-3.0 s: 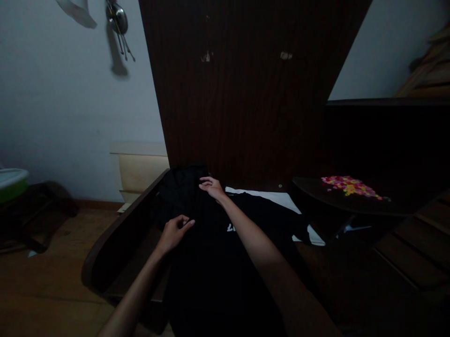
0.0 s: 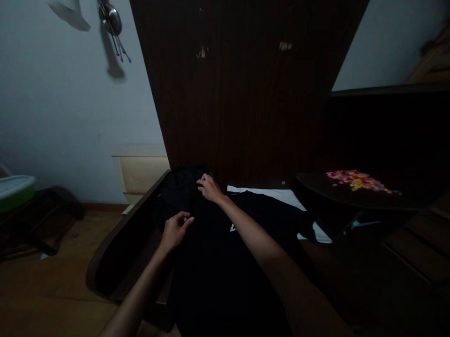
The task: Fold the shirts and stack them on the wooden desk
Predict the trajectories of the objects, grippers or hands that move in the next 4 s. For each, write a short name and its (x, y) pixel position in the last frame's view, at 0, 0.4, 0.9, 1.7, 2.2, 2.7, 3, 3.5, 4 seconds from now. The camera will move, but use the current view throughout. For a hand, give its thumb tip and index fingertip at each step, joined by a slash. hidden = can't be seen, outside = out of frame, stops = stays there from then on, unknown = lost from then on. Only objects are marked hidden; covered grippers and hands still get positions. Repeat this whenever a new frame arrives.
left hand: (194, 217)/(192, 216) (200, 210)/(197, 206) (199, 201)/(195, 193) (194, 201)/(200, 192) (201, 199)/(200, 190) stops
right hand: (199, 189)/(194, 187) (201, 184)/(198, 185) (200, 184)/(200, 184) (213, 179)/(212, 176) (292, 217)/(298, 219) (300, 214)/(311, 208) (298, 213)/(311, 207) (295, 201)/(305, 193) (296, 210)/(299, 204)

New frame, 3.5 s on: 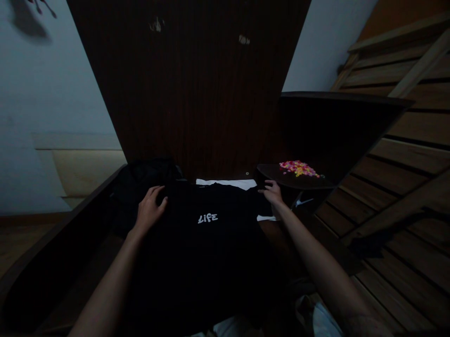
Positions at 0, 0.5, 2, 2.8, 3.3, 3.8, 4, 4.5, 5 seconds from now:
left hand: (166, 197)/(165, 187) (166, 197)/(166, 188) (166, 197)/(165, 188) (166, 197)/(165, 188) (165, 190)/(165, 186) (166, 184)/(164, 182) (162, 183)/(161, 182) (167, 183)/(166, 181) (183, 182)/(180, 182)
right hand: (256, 190)/(264, 181) (257, 197)/(260, 192) (247, 198)/(249, 201) (238, 195)/(244, 196) (233, 185)/(238, 188) (234, 183)/(235, 182) (237, 185)/(237, 184) (232, 186)/(231, 185) (218, 187)/(217, 185)

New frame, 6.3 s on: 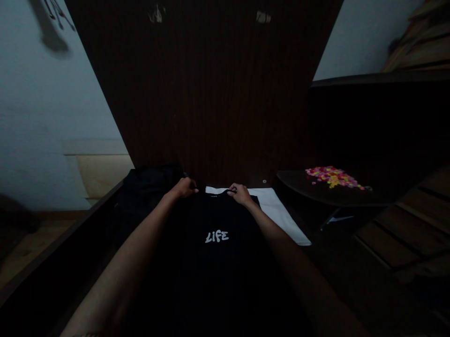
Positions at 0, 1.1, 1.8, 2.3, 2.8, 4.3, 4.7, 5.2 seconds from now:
black printed T-shirt: (216, 264) (216, 272) stops
left hand: (197, 191)/(196, 191) (172, 198)/(170, 199) (172, 192)/(170, 192) (179, 199)/(178, 196) (193, 227)/(186, 224) (179, 215)/(183, 201) (175, 209)/(172, 198) (177, 203)/(175, 201)
right hand: (228, 193)/(228, 191) (250, 198)/(256, 200) (251, 193)/(253, 195) (244, 208)/(249, 207) (238, 218)/(241, 214) (255, 225)/(240, 209) (241, 225)/(242, 224) (252, 199)/(253, 197)

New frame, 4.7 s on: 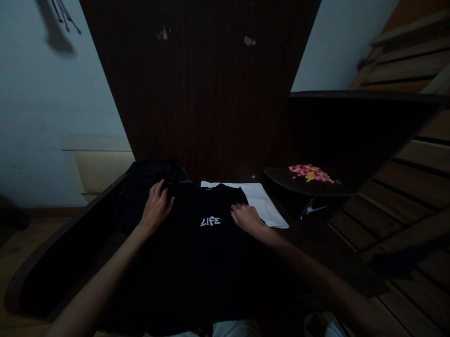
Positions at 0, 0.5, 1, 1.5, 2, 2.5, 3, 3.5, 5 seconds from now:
black printed T-shirt: (209, 252) (209, 251) (208, 251) (208, 252) (209, 253) (210, 255) (213, 260) (213, 261) (205, 263)
left hand: (174, 198)/(171, 189) (176, 193)/(173, 192) (177, 186)/(174, 188) (171, 183)/(169, 184) (174, 184)/(173, 185) (197, 179)/(197, 178) (211, 196)/(208, 193) (217, 200)/(212, 194) (240, 240)/(240, 243)
right hand: (231, 213)/(233, 212) (242, 192)/(243, 190) unknown

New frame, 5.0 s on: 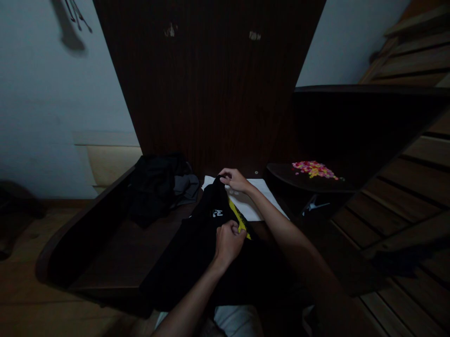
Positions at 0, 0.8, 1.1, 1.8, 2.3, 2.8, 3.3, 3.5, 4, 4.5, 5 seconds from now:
black printed T-shirt: (207, 251) (208, 255) (207, 255) (211, 256) (205, 254) (205, 254) (205, 255) (200, 252) (176, 221) (198, 237) (200, 238)
left hand: (241, 232)/(241, 234) (200, 231)/(202, 227) (197, 228)/(200, 226) (206, 230)/(209, 223) (192, 224)/(192, 227) (192, 224)/(193, 225) (192, 223)/(195, 222) (190, 217)/(192, 216) (176, 162)/(176, 161) (205, 196)/(205, 191) (214, 197)/(214, 195)
right hand: (220, 181)/(217, 180) (223, 181)/(221, 180) (223, 181)/(221, 180) (224, 182)/(223, 182) (224, 181)/(222, 180) (225, 179)/(224, 178) (225, 178)/(225, 177) (226, 175)/(226, 174) (242, 131)/(241, 130) (249, 158)/(248, 158) (252, 172)/(252, 171)

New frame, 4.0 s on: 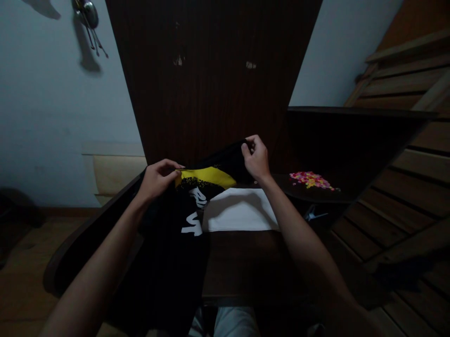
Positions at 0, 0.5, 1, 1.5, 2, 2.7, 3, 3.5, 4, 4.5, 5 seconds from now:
black printed T-shirt: (179, 229) (200, 246) (202, 247) (202, 249) (202, 249) (203, 256) stops
left hand: (181, 173)/(181, 172) (207, 205)/(207, 200) (215, 206)/(215, 204) (221, 219)/(222, 219) (223, 215)/(219, 211) (226, 228)/(227, 230) (228, 225)/(230, 222) (224, 209)/(219, 211) (224, 206)/(218, 198) (227, 211)/(225, 203) (226, 221)/(225, 218)
right hand: (241, 145)/(241, 144) (248, 169)/(247, 169) (252, 181)/(251, 180) (251, 185)/(250, 184) (256, 184)/(255, 183) (261, 187)/(261, 185) stops

